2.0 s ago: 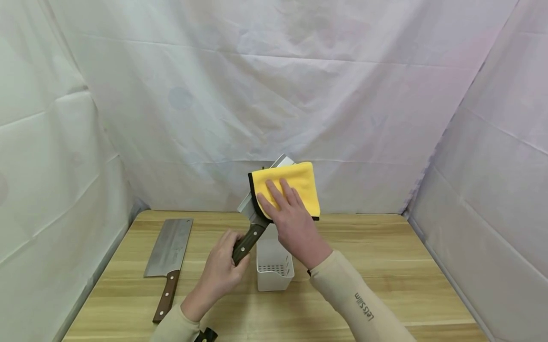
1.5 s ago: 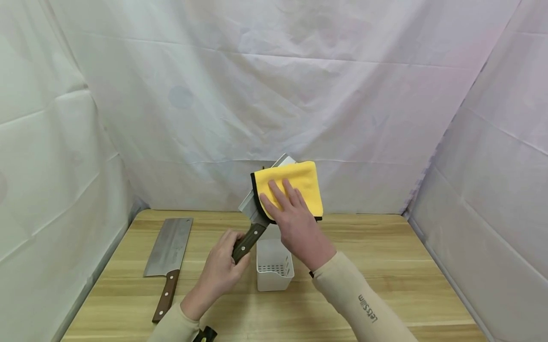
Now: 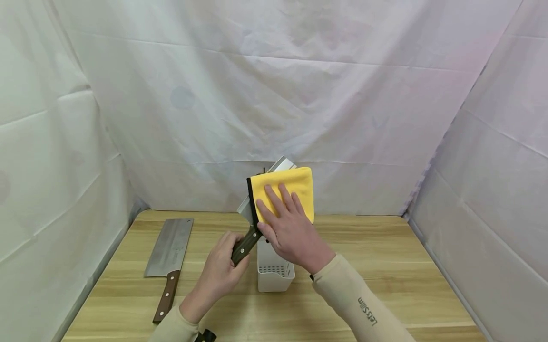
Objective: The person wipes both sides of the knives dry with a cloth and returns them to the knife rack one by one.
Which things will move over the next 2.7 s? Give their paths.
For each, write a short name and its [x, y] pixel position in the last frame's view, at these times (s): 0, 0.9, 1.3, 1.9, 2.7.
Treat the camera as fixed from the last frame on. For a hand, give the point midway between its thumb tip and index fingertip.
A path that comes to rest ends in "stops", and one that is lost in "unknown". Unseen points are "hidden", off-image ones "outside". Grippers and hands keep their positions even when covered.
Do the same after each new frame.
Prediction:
steel cleaver with dark olive handle: [252, 214] [265, 208] [261, 210] [253, 215] [256, 238]
yellow and black cloth: [282, 198] [300, 187] [295, 191] [285, 196] [281, 197]
right hand: [258, 215] [277, 194] [272, 200] [260, 210] [252, 205]

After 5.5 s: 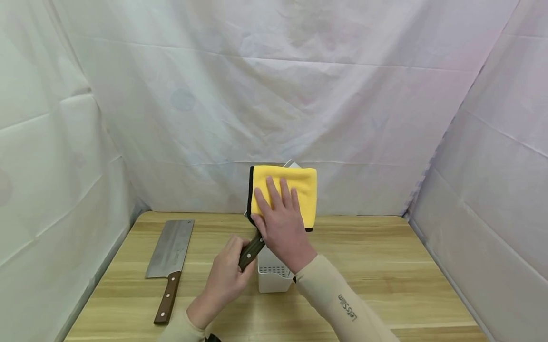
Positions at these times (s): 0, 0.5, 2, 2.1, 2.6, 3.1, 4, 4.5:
steel cleaver with dark olive handle: [257, 239] [258, 235] [259, 212] [256, 213] [259, 211] [264, 207] [261, 209] [264, 204]
yellow and black cloth: [283, 197] [285, 197] [292, 197] [290, 198] [293, 194] [298, 188] [293, 195] [297, 188]
right hand: [254, 204] [258, 206] [267, 209] [265, 210] [268, 204] [274, 197] [273, 214] [282, 208]

